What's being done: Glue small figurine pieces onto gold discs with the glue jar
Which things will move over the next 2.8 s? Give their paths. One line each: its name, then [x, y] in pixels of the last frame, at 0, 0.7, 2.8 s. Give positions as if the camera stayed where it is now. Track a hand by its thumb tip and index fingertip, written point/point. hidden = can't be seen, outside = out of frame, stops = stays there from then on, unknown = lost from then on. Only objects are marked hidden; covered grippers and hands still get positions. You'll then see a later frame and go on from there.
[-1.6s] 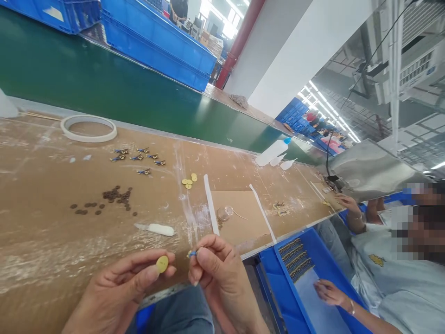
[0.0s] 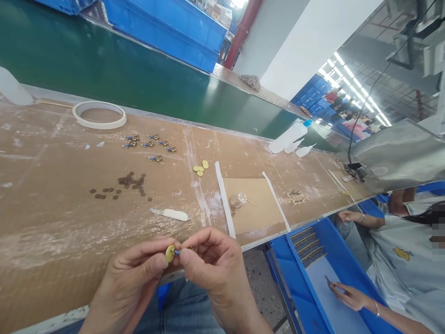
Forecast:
small blue and gold figurine: [177, 252] [180, 255] [189, 254]
left hand: [176, 251]/[172, 243] [176, 252]/[177, 252] [179, 256]/[177, 250]
right hand: [171, 258]/[183, 252] [172, 265]/[185, 255] [183, 257]/[174, 259]

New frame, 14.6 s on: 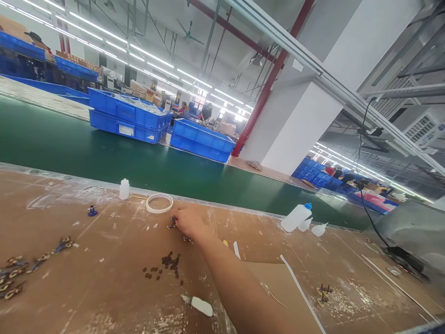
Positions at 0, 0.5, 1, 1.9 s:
small blue and gold figurine: [173, 220] [197, 249] [250, 315] [251, 324]
right hand: [171, 222]/[174, 219] [184, 208]/[185, 208] [251, 320]/[246, 312] [256, 322]/[248, 318]

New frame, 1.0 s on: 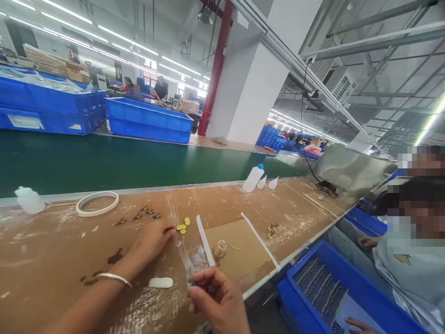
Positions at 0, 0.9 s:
small blue and gold figurine: [191, 281] [202, 285]
left hand: [179, 228]/[174, 233] [180, 259]/[174, 260]
right hand: [189, 286]/[191, 279] [204, 282]/[203, 280]

